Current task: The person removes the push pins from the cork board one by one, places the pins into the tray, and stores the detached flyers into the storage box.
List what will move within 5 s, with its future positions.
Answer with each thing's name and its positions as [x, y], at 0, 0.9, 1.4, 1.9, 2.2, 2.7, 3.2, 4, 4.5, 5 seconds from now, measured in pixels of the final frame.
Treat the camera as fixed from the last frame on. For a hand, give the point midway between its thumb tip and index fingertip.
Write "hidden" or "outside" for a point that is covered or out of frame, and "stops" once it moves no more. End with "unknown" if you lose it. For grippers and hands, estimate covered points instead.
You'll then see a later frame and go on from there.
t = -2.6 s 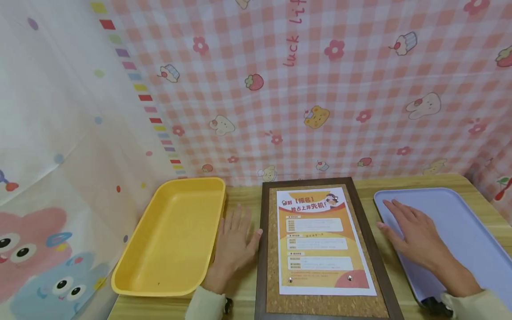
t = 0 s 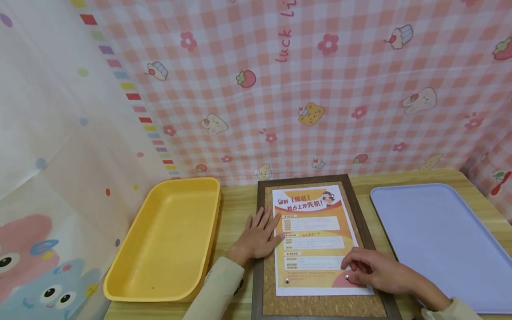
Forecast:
metal push pin: [347, 276] [347, 276] [347, 276] [347, 276] [347, 276] [348, 276] [348, 278] [350, 271] [362, 252] [379, 229]
right hand: [340, 267] [341, 271] [340, 272] [341, 271] [342, 271] [343, 273] [342, 274] [345, 264] [357, 247] [374, 226]

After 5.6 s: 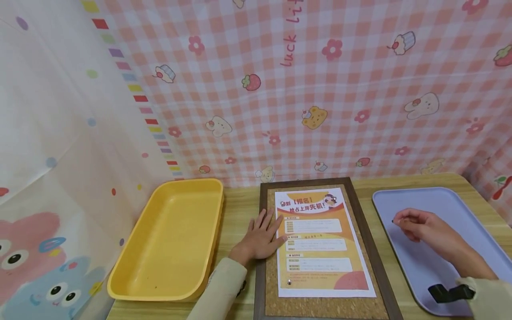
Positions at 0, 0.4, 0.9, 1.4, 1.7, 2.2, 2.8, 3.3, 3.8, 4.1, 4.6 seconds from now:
right hand: [386, 219] [388, 217] [389, 219] [389, 222] [390, 222] [390, 221] [385, 216] [354, 223] [325, 239] [311, 247] [290, 260]

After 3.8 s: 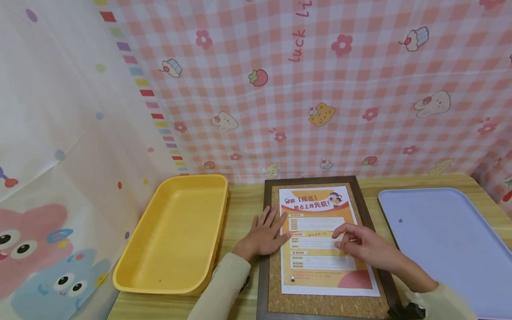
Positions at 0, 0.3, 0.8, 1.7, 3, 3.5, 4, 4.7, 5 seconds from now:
right hand: [329, 237] [315, 245] [294, 257] [286, 273] [290, 275] stops

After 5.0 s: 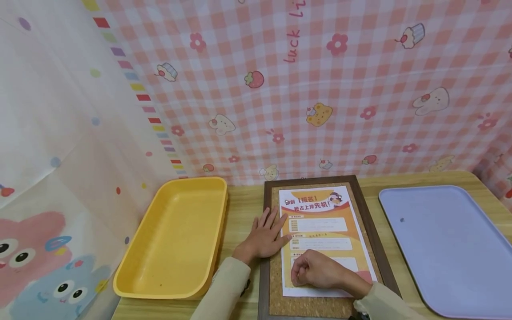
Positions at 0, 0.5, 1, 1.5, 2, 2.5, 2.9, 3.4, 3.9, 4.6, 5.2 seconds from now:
metal push pin: [294, 280] [297, 280] [295, 279] [296, 278] [301, 272] [315, 261] [328, 253] [352, 238] [372, 225] [390, 216] [401, 216]
right hand: [293, 277] [295, 278] [292, 275] [292, 274] [299, 266] [312, 255] [324, 247] [347, 233] [365, 220] [381, 212] [392, 213]

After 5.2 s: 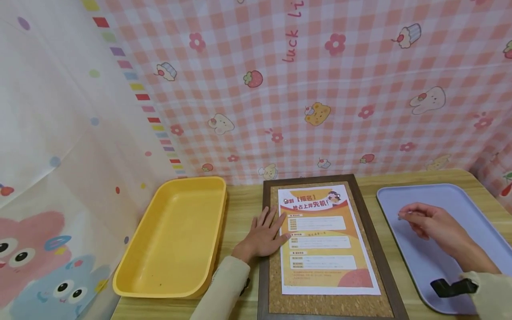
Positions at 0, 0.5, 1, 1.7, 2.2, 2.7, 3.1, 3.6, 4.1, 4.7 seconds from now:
metal push pin: [399, 214] [403, 220] [403, 222] stops

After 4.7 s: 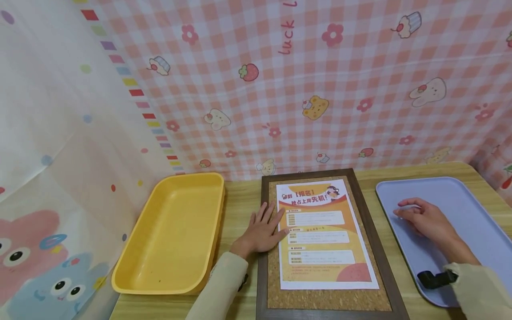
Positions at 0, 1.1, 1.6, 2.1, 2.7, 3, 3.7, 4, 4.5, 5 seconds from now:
right hand: [387, 205] [366, 198] [354, 193] [343, 190] [336, 188] stops

